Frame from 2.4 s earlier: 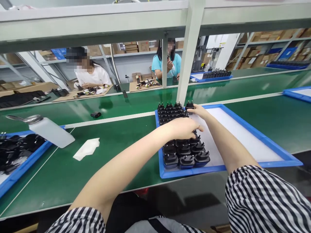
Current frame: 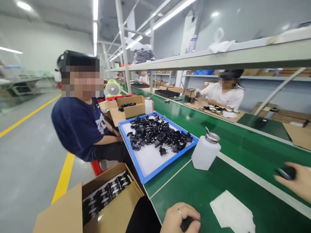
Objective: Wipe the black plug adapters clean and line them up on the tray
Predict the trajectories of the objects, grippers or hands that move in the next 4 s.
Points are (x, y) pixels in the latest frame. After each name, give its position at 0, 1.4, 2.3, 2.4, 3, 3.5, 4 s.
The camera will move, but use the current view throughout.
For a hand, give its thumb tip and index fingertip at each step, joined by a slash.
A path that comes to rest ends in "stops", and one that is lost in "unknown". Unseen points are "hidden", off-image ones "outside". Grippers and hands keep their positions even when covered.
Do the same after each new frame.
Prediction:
black plug adapter: (288, 173) (188, 201) (187, 201) (187, 202) (188, 203) (189, 203) (190, 204)
white wiping cloth: (233, 212) (216, 131) (214, 134) (216, 134) stops
left hand: (198, 218)/(200, 215) (190, 207)/(189, 193) stops
right hand: (259, 174)/(264, 164) (216, 132)/(211, 126) (215, 135)/(210, 127) (215, 135)/(210, 127) (217, 132)/(213, 126) (216, 133)/(212, 126) (217, 135)/(212, 128)

